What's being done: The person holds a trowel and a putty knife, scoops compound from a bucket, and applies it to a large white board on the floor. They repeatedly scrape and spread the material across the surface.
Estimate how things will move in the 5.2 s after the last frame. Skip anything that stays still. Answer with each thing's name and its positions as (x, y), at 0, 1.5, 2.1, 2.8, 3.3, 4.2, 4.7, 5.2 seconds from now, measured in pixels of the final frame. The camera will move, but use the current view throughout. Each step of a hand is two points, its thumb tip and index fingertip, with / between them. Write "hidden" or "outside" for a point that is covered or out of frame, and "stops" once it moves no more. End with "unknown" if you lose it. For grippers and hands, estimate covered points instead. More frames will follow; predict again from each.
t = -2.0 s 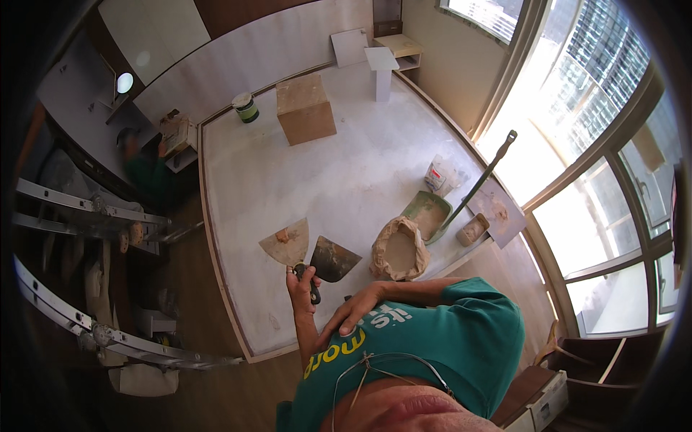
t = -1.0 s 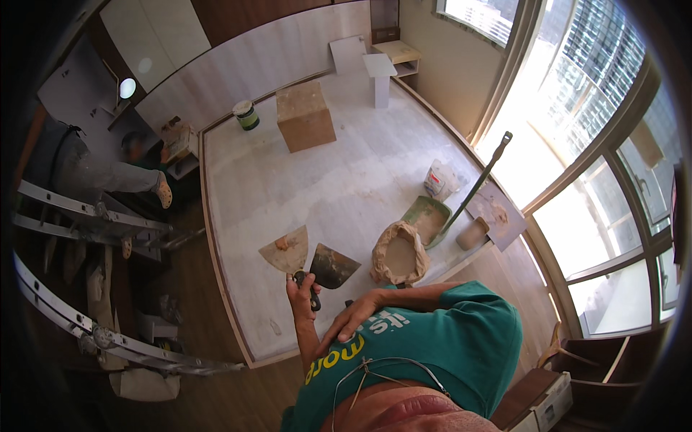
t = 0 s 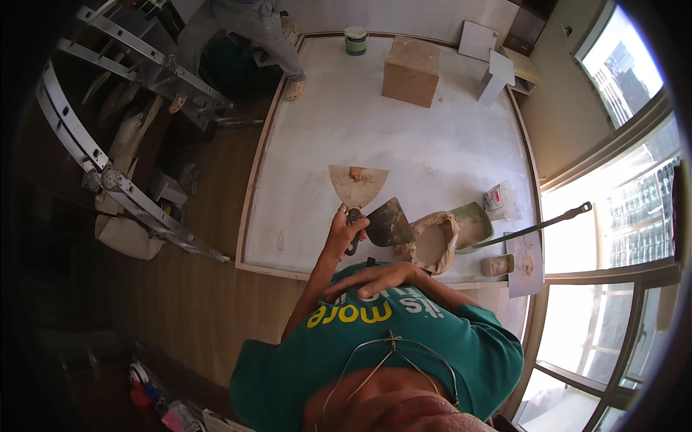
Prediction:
wide putty knife with black and yellow handle: (357, 194) (351, 213) (263, 288) (269, 315) (231, 308) (234, 296) (254, 313) (279, 319)
dark metal scraper blade: (388, 224) (391, 231) (302, 287) (307, 321) (270, 299) (270, 237) (324, 241) (326, 287)
left hand: (368, 221)/(362, 212) (370, 243)/(357, 231) (285, 298)/(277, 295) (291, 329)/(284, 323) (257, 315)/(250, 312) (248, 309)/(251, 305) (264, 330)/(271, 329) (285, 340)/(288, 339)
right hand: (362, 299)/(330, 296) (404, 250)/(401, 248) (413, 237)/(411, 234) (377, 295)/(375, 294) (291, 317)/(284, 311) (278, 251)/(275, 245) (327, 250)/(329, 246) (327, 296)/(328, 292)

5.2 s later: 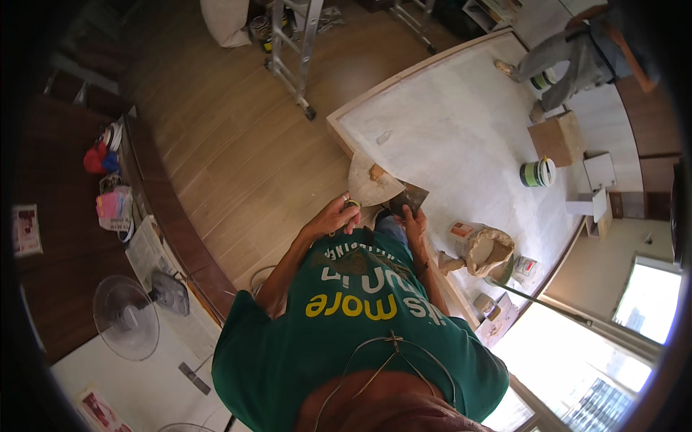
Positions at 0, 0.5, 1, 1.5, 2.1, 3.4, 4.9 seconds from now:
wide putty knife with black and yellow handle: (370, 187) (374, 177) (376, 175) (403, 172) (467, 187) (527, 202) (532, 209)
dark metal scraper blade: (409, 199) (412, 191) (413, 194) (427, 201) (479, 221) (519, 214) (523, 215)
left hand: (357, 208)/(356, 210) (362, 199)/(361, 201) (365, 193)/(365, 194) (389, 190)/(391, 190) (454, 199)/(453, 199) (519, 213)/(520, 211) (523, 217)/(524, 216)
right hand: (405, 206)/(404, 203) (407, 198)/(407, 194) (407, 203)/(408, 200) (419, 208)/(419, 206) (484, 225)/(480, 222) (521, 216)/(518, 213) (525, 219)/(522, 217)

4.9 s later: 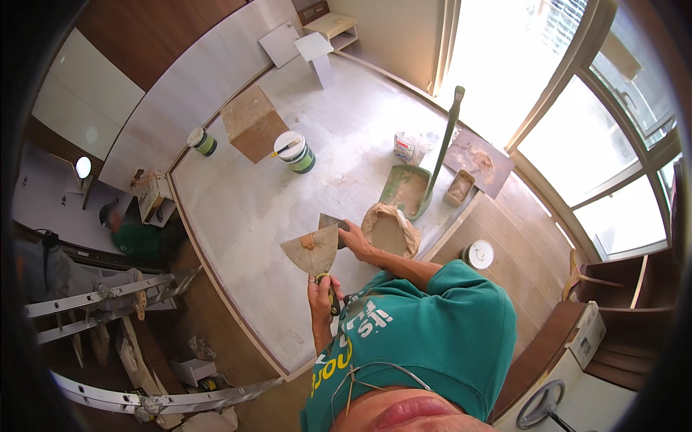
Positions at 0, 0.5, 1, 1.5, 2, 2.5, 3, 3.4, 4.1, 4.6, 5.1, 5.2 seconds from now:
wide putty knife with black and yellow handle: (315, 258) (316, 257) (307, 252) (305, 259) (295, 265) (265, 287) (258, 297) (254, 297) (198, 349) (240, 297) (262, 214) (258, 217)
dark metal scraper blade: (333, 229) (330, 232) (344, 240) (343, 244) (335, 243) (307, 236) (286, 277) (286, 278) (208, 324) (263, 274) (301, 201) (297, 203)
left hand: (326, 276)/(326, 267) (327, 275)/(329, 268) (321, 273)/(322, 264) (320, 279)/(323, 272) (313, 283)/(314, 275) (288, 281)/(279, 280) (289, 289)/(268, 287) (287, 291)/(264, 289) (213, 335)/(206, 340) (263, 288)/(245, 289) (292, 214)/(272, 208) (287, 216)/(267, 211)
right hand: (336, 229)/(337, 226) (329, 237)/(326, 231) (334, 231)/(332, 227) (330, 236)/(325, 234) (330, 239)/(327, 236) (317, 229)/(312, 233) (307, 243)/(297, 242) (314, 220)/(305, 211) (250, 150)/(257, 146) (298, 150)/(301, 143) unknown

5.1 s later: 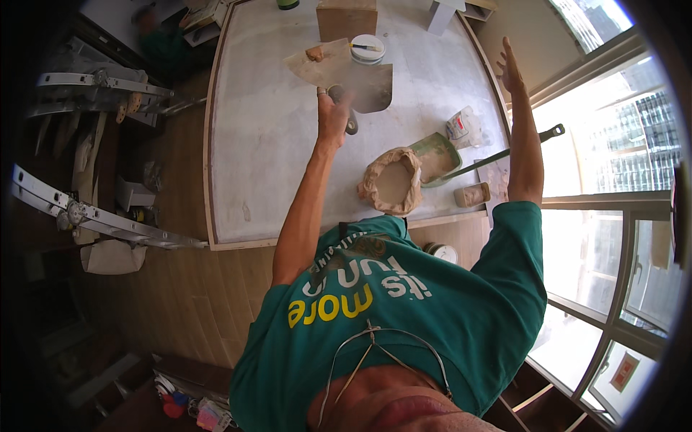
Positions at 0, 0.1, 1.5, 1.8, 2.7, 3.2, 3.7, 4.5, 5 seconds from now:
wide putty knife with black and yellow handle: (325, 71) (320, 71) (260, 120) (257, 118) (153, 141) (252, 197) (253, 184) (213, 198) (177, 211)
dark metal scraper blade: (370, 87) (364, 86) (305, 117) (305, 115) (184, 121) (289, 192) (289, 185) (249, 188) (195, 171)
left hand: (355, 90)/(337, 74) (348, 89)/(330, 73) (290, 131)/(271, 120) (289, 128)/(269, 117) (175, 135)/(165, 137) (275, 202)/(260, 194) (274, 194)/(261, 183) (233, 198)/(219, 194) (197, 187)/(197, 194)

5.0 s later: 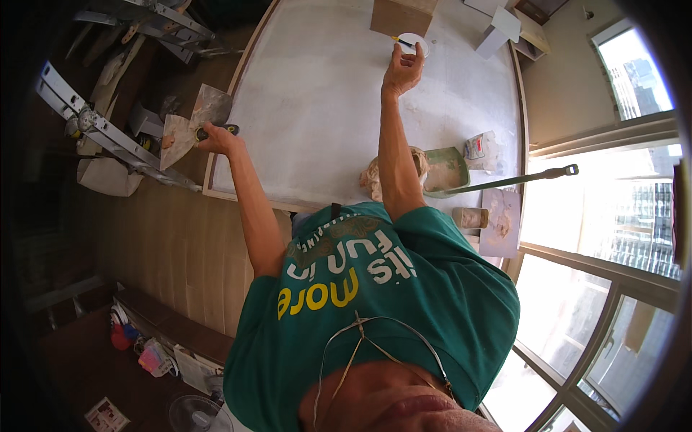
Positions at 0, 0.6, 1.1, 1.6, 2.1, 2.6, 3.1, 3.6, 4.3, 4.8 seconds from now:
wide putty knife with black and yellow handle: (183, 139) (181, 134) (184, 125) (181, 131) (182, 137) (191, 140) (180, 128) (183, 117) (194, 113) (185, 121)
dark metal scraper blade: (212, 107) (209, 101) (214, 94) (208, 99) (208, 106) (218, 112) (207, 100) (212, 91) (225, 89) (212, 94)
left hand: (209, 122)/(206, 130) (203, 117)/(195, 125) (207, 110)/(199, 116) (201, 117)/(195, 124) (202, 121)/(197, 129) (212, 127)/(202, 133) (201, 113)/(197, 119) (206, 105)/(198, 110) (218, 104)/(206, 108) (207, 106)/(202, 114)
right hand: (397, 48)/(418, 47) (410, 55)/(430, 56) (418, 57)/(438, 60) (424, 60)/(444, 63) (415, 66)/(432, 66) (407, 81)/(425, 81) (411, 49)/(431, 49) (417, 50)/(436, 50) (399, 50)/(418, 48) (400, 51)/(420, 50)

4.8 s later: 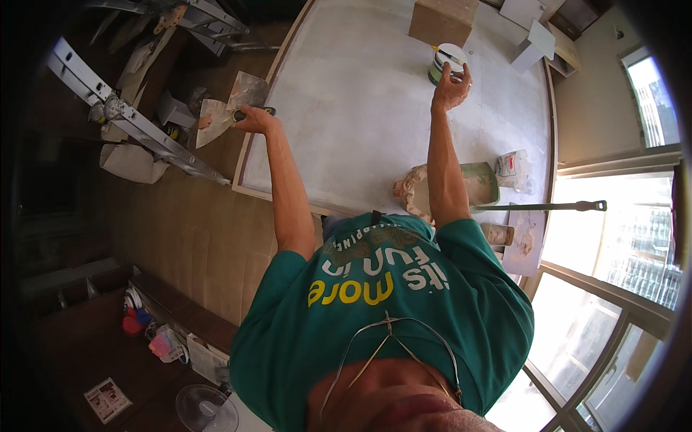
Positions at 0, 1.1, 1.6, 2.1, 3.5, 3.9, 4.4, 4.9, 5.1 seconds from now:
wide putty knife with black and yellow handle: (220, 120) (214, 114) (191, 112) (250, 158) (284, 204) (268, 198) (228, 179) (262, 193) (273, 196)
dark metal scraper blade: (249, 93) (241, 85) (221, 97) (275, 162) (309, 211) (296, 207) (250, 186) (282, 204) (294, 208)
left hand: (243, 106)/(238, 113) (234, 100)/(230, 106) (211, 116)/(206, 116) (264, 166)/(262, 166) (296, 215)/(294, 216) (282, 212)/(280, 212) (239, 190)/(241, 186) (270, 208)/(271, 205) (278, 211)/(278, 208)
right hand: (445, 65)/(464, 66) (431, 29)/(452, 32) (501, 83)/(498, 95) (459, 124)/(447, 133) (463, 160)/(450, 165) (453, 166)/(439, 168) (472, 143)/(461, 147) (473, 195)/(461, 195) (470, 187)/(456, 188)

